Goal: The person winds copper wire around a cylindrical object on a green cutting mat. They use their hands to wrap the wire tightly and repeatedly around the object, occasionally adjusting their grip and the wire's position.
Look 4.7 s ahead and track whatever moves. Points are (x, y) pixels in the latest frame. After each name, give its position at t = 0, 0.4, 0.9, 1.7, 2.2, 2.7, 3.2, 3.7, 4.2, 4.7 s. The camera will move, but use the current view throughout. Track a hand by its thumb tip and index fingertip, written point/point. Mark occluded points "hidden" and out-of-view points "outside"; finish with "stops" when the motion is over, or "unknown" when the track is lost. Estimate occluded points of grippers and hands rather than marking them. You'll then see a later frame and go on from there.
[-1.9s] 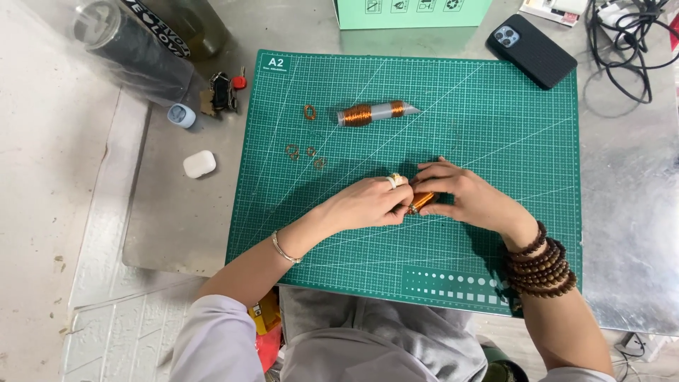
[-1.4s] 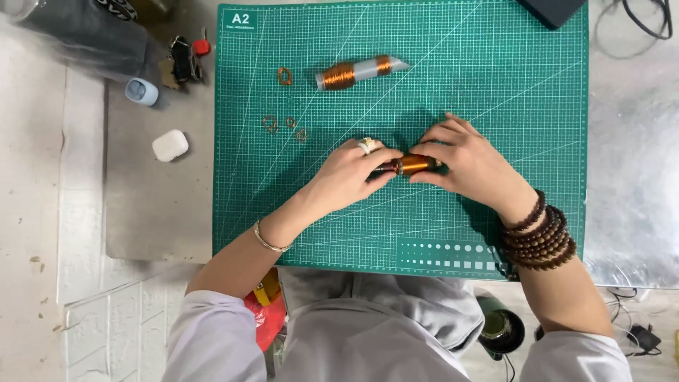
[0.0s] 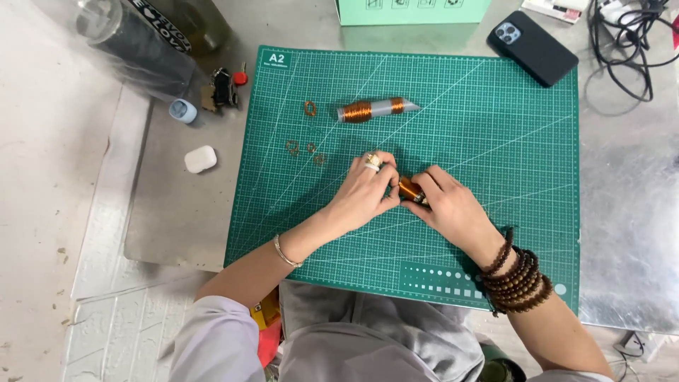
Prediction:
left hand: (393, 189)/(388, 190) (400, 184)/(394, 185) (402, 188)/(408, 186) (401, 189)/(399, 186) (401, 195)/(394, 194) (397, 189)/(395, 192) (388, 180)/(373, 191) (371, 165)/(354, 181) (339, 140)/(322, 159) (318, 121)/(310, 143)

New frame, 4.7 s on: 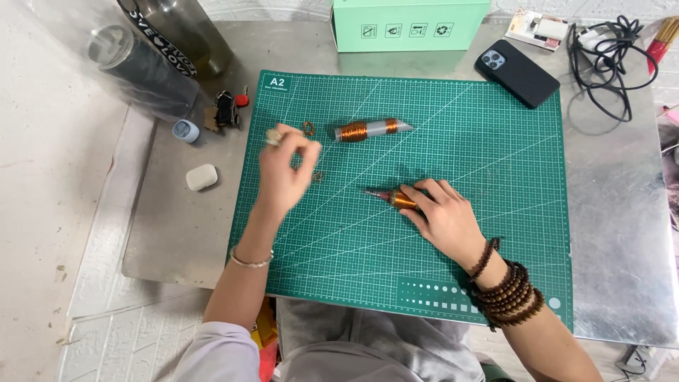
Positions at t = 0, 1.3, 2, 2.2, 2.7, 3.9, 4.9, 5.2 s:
left hand: (315, 140)/(307, 161) (396, 206)/(400, 210) (398, 210)/(400, 203) (399, 213)/(402, 205) (398, 217)/(399, 210) (398, 210)/(399, 209) (403, 211)/(400, 210) (405, 212)/(402, 210)
right hand: (404, 208)/(404, 192) (406, 206)/(404, 205) (428, 204)/(427, 206) (426, 211)/(425, 211) (423, 208)/(427, 213) (420, 206)/(423, 211) (419, 209)/(425, 210) (419, 214)/(421, 213)

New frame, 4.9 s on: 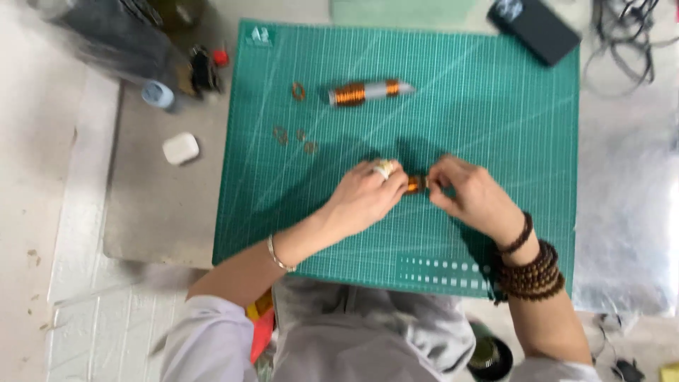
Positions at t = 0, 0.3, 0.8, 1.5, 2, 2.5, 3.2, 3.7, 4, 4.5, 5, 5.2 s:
thin copper wire strand: hidden hidden hidden hidden (448, 182) (459, 179) (468, 173) (479, 169) (491, 167) hidden hidden hidden
left hand: (405, 187)/(402, 185) (408, 189)/(405, 187) (407, 192)/(405, 193) (406, 189)/(402, 193) (404, 190)/(400, 194) (404, 190)/(400, 195) (405, 190)/(403, 187) (405, 190)/(402, 187) (404, 191)/(401, 189) (404, 190)/(405, 184) (400, 201)/(400, 187) (398, 200)/(399, 187)
right hand: (423, 185)/(429, 186) (423, 191)/(426, 189) (424, 190)/(429, 199) (454, 178)/(458, 188) (464, 173)/(470, 178) (482, 162)/(489, 165) (503, 155)/(507, 165) (528, 149)/(532, 159) (552, 147)/(556, 152) (594, 130)/(579, 130) (434, 191)/(434, 188) (434, 188)/(434, 186)

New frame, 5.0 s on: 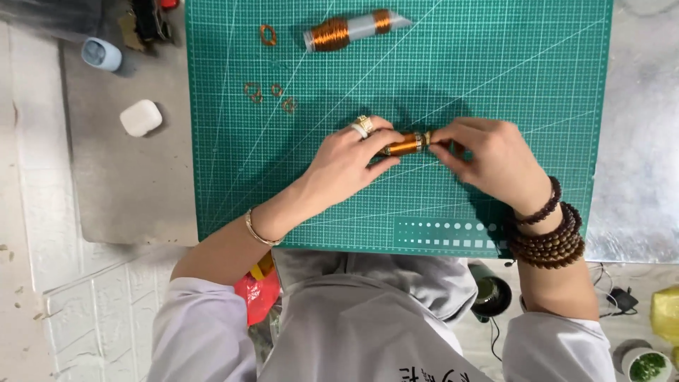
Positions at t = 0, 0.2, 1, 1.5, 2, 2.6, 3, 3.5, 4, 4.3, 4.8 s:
left hand: (397, 160)/(397, 144) (395, 160)/(396, 144) (395, 151)/(396, 141) (399, 156)/(398, 138) (398, 148)/(399, 143) (396, 148)/(396, 152) (396, 151)/(388, 156) (384, 159)/(355, 175) (367, 135)/(322, 158) (342, 114)/(319, 159) (425, 79)/(447, 62)
right hand: (436, 146)/(436, 142) (436, 142)/(437, 140) (432, 138)/(433, 137) (436, 139)/(434, 134) (432, 141)/(433, 137) (427, 148)/(424, 138) (418, 155)/(425, 143) (420, 152)/(432, 142) (428, 149)/(437, 148) (421, 147)/(431, 136) (445, 123)/(444, 129)

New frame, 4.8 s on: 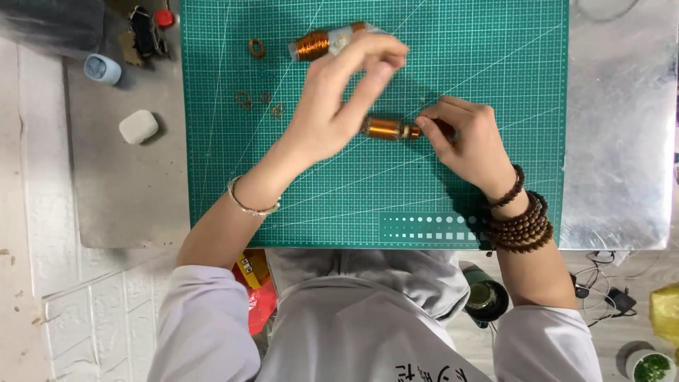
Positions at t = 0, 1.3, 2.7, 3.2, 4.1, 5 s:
copper-wound motor rotor: (384, 128) (386, 121) (392, 145) (292, 82) (280, 109) (280, 116)
thin copper wire strand: hidden hidden (421, 105) (410, 104) (466, 141) (397, 169)
left hand: (387, 69)/(407, 55) (386, 125)/(389, 111) (391, 157)/(396, 133) (314, 89)/(296, 57) (294, 114)/(271, 103) (364, 176)/(369, 181)
right hand: (420, 118)/(420, 124) (421, 118)/(423, 120) (436, 99)/(438, 105) (484, 118)/(484, 132) (577, 167)/(581, 167) (430, 162)/(429, 170)

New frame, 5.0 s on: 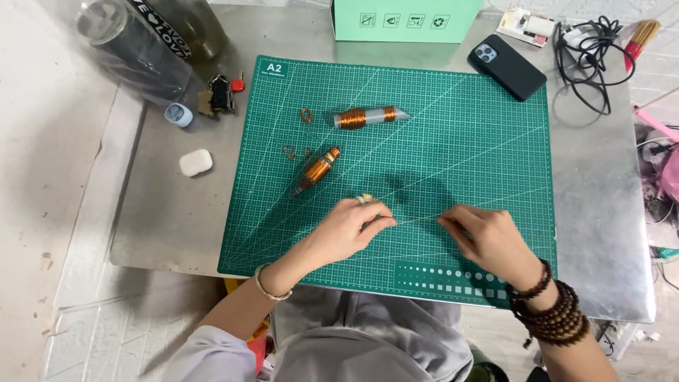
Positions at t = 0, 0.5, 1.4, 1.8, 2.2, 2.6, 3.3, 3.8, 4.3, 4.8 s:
thin copper wire strand: (417, 220) (437, 218) (484, 217) (482, 220) (465, 210) (434, 192) (422, 175) (439, 164) (421, 181) (430, 171)
left hand: (390, 222)/(393, 227) (372, 224)/(372, 220) (356, 207)/(359, 205) (350, 210)/(347, 212) (443, 241)/(448, 207) (429, 197)/(430, 202) (407, 183)/(414, 194) (402, 181)/(409, 183) stops
right hand: (444, 217)/(443, 224) (506, 221)/(505, 221) (610, 228)/(608, 235) (601, 232)/(596, 232) (477, 225)/(466, 233) (441, 180)/(435, 185) (437, 174)/(436, 178) (480, 148)/(473, 151) (436, 181)/(430, 189) (452, 169)/(452, 169)

